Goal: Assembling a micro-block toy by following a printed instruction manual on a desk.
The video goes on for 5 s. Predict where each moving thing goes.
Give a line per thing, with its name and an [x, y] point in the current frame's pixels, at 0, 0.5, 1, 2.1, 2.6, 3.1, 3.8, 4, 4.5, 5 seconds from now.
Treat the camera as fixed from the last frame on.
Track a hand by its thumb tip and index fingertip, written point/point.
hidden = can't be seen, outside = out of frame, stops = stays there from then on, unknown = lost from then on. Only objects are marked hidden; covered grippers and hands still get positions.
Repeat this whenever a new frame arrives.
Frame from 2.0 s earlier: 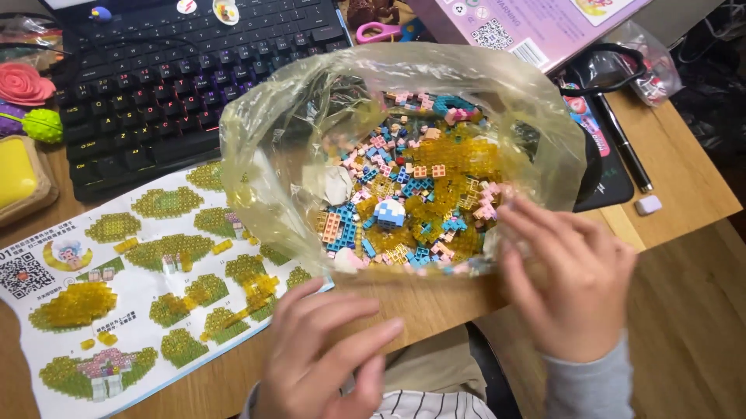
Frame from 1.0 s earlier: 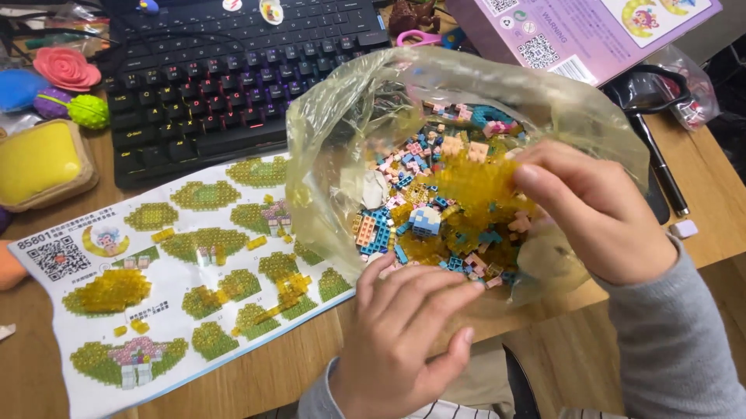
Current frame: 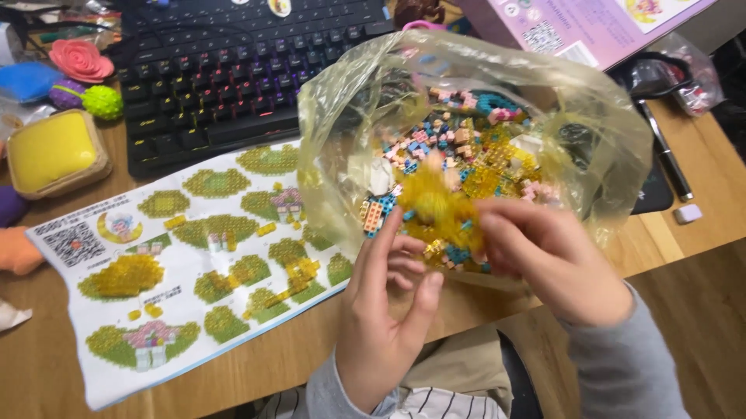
yellowish plastic bag of micro-blocks: [472, 157] [472, 157] [472, 157] [479, 167] stops
large translucent yellow block plate: [438, 205] [441, 154] stops
small translucent yellow block assembly: hidden hidden hidden hidden [573, 195] [472, 253] [455, 267] [451, 277] [445, 280] [434, 285]
left hand: [433, 276]/[395, 211] [450, 291]/[419, 221] [451, 292]/[426, 224] [484, 314]/[489, 288] [484, 318]/[489, 292] [448, 290]/[447, 243] [434, 284]/[448, 268] [429, 284]/[437, 243] [426, 289]/[437, 249] [417, 283]/[432, 262]
right hand: [487, 220]/[461, 214] [515, 172]/[528, 171] [492, 199]/[501, 162] [560, 207]/[540, 175] [554, 206]/[560, 179] [474, 263]/[470, 229] [473, 275]/[473, 255] [476, 273]/[474, 266] [482, 295]/[473, 266] [452, 321]/[461, 280]

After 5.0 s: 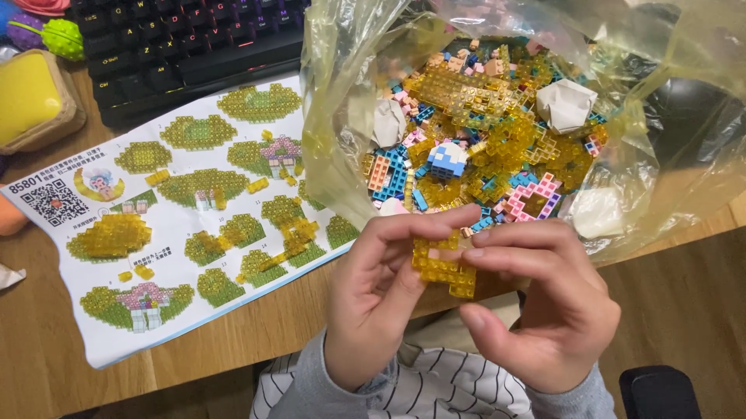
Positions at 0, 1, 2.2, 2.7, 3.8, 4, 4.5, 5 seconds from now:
small translucent yellow block assembly: [444, 262] [455, 265] [457, 266] stops
left hand: [420, 263]/[442, 234] [427, 266]/[445, 238] [430, 265]/[448, 236] [448, 291]/[456, 240] [453, 289]/[456, 235] stops
right hand: [464, 303]/[478, 254] [477, 295]/[494, 253] [480, 293]/[496, 251] [483, 300]/[503, 250] [482, 292]/[502, 250] stops

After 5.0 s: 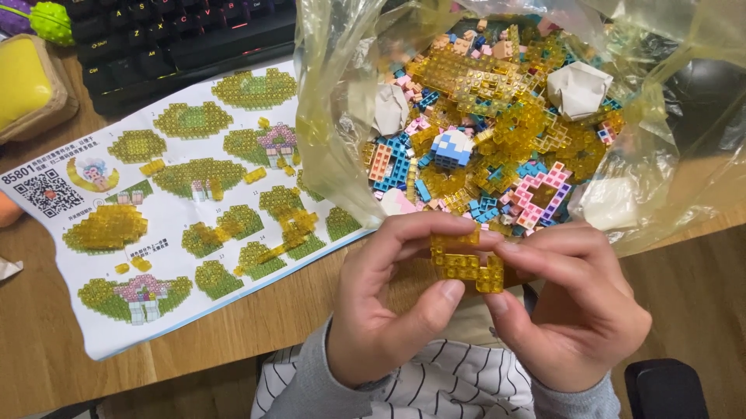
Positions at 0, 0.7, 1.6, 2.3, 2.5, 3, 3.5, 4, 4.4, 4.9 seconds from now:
yellowish plastic bag of micro-blocks: [507, 112] [507, 112] [507, 112] [507, 112] [507, 112] [501, 123] [474, 129] [473, 128] [469, 129] [476, 129]
small translucent yellow block assembly: [466, 260] [469, 259] [470, 256] [466, 250] [467, 250] [532, 183] [528, 158] [528, 164] [525, 161] [523, 171]
left hand: [459, 285]/[464, 228] [459, 284]/[469, 222] [456, 277]/[467, 211] [468, 276]/[469, 221] [473, 275]/[468, 224] [528, 205]/[533, 170] [526, 179]/[537, 148] [530, 185]/[535, 151] [527, 183]/[528, 144] [526, 187]/[529, 153]
right hand: [491, 288]/[508, 248] [490, 291]/[513, 253] [488, 292]/[511, 251] [482, 272]/[495, 268] [483, 281]/[497, 266] [653, 187]/[677, 141] [629, 239]/[662, 254] [643, 188]/[641, 137] [587, 184]/[596, 143] [612, 120]/[644, 122]

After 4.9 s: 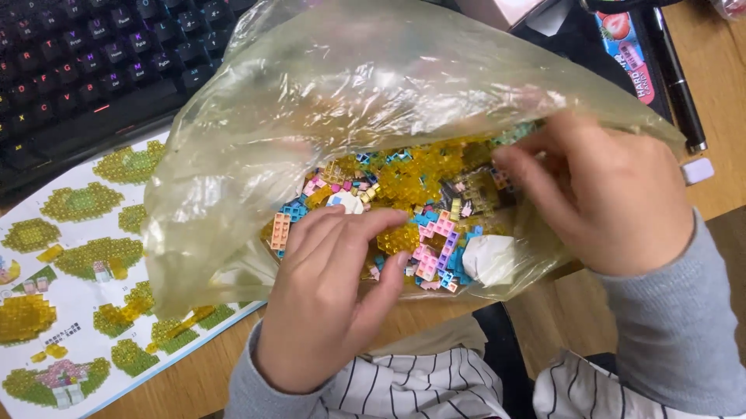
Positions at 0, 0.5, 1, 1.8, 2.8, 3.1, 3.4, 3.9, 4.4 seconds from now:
yellowish plastic bag of micro-blocks: [390, 161] [375, 175] [372, 176] [369, 171] [379, 169] [377, 170] [377, 170] [376, 171] [386, 165]
small translucent yellow block assembly: [397, 237] [438, 286] [420, 276] [420, 275] [417, 275] [418, 275] [418, 275] [417, 275] [439, 240]
left hand: [403, 252]/[401, 220] [429, 296]/[449, 275] [416, 287]/[433, 264] [421, 285]/[431, 260] [414, 286]/[432, 259] [415, 286]/[430, 259] [412, 288]/[432, 259] [410, 288]/[430, 259] [437, 253]/[436, 224]
right hand: [505, 156]/[537, 154] [514, 261]/[516, 240] [512, 240]/[516, 213] [545, 261]/[555, 238] [488, 201]/[482, 169] [498, 209]/[484, 165] [497, 208]/[475, 168] [484, 203]/[481, 175] [481, 198]/[488, 180]

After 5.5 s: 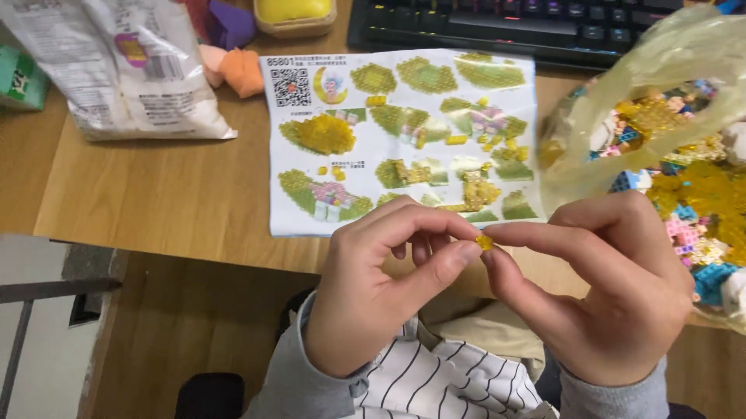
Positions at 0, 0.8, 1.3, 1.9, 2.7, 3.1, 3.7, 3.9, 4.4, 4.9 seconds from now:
tiny translucent yellow brick: [484, 242] [384, 236] [443, 221] [447, 217] [455, 220] [461, 221] [430, 223] [426, 223] [431, 224] [443, 224]
left hand: [468, 246]/[472, 239] [384, 236]/[379, 231] [434, 220]/[431, 225] [443, 219]/[439, 214] [447, 217]/[445, 224] [428, 221]/[426, 223] [411, 221]/[408, 223] [411, 221]/[408, 223] [427, 218]/[416, 225] [422, 222]/[412, 216]
right hand: [489, 239]/[502, 224] [460, 241]/[464, 225] [456, 225]/[465, 209] [464, 219]/[469, 215] [468, 221]/[470, 216] [471, 219]/[471, 215] [430, 226]/[446, 211] [425, 224]/[445, 222] [436, 221]/[440, 214] [450, 219]/[454, 215]

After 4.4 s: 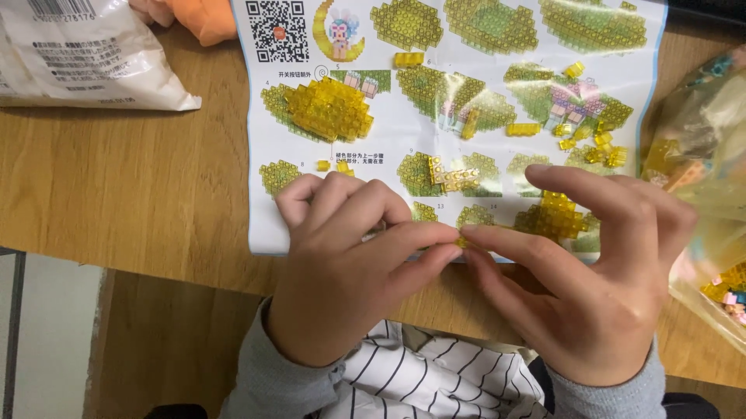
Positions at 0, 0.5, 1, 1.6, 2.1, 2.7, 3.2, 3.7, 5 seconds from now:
tiny translucent yellow brick: [464, 242] [479, 238] [461, 233] [459, 236] [459, 236] [459, 236] [459, 239] [464, 236] [471, 238]
left hand: [458, 233]/[442, 243] [448, 231]/[437, 228] [450, 232]/[433, 234] [451, 235]/[434, 238] [453, 241]/[432, 241] [443, 228]/[434, 242] [445, 224]/[432, 240] [442, 226]/[435, 240] [445, 219]/[436, 231]
right hand: [470, 236]/[475, 226] [487, 232]/[494, 226] [471, 229]/[473, 220] [468, 233]/[469, 224] [466, 233]/[471, 225] [471, 234]/[473, 223] [464, 239]/[474, 225] [472, 234]/[479, 221] [482, 232]/[488, 224]

